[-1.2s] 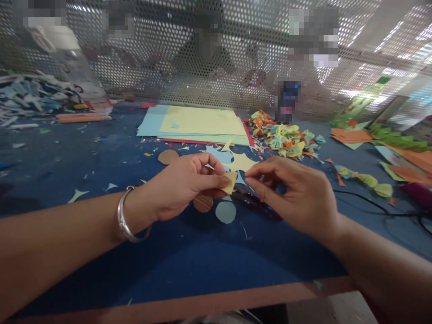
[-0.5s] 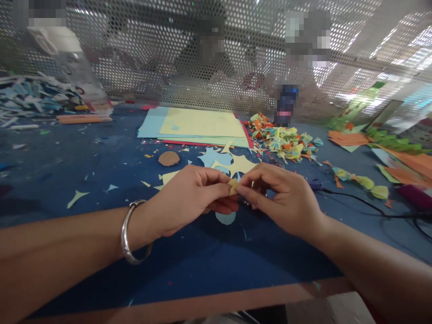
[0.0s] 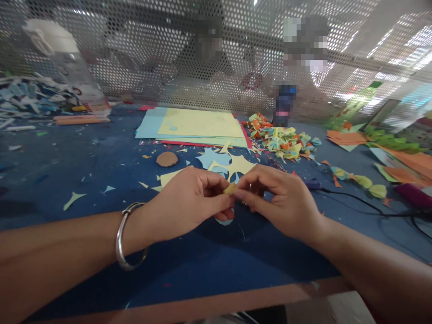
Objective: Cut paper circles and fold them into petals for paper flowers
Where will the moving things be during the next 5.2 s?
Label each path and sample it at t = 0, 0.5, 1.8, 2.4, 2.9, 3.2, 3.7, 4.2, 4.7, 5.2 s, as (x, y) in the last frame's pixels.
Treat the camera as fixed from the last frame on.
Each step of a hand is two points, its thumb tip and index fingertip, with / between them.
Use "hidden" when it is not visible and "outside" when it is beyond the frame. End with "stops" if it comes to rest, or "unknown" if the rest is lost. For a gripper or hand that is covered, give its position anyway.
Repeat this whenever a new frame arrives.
left hand: (240, 205)/(235, 207) (232, 181)/(233, 198) (242, 199)/(236, 203) (242, 200)/(234, 203) (234, 200)/(227, 194) (245, 204)/(236, 207) (247, 194)/(239, 201) (248, 200)/(230, 206) (242, 190)/(230, 202) (241, 199)/(226, 207)

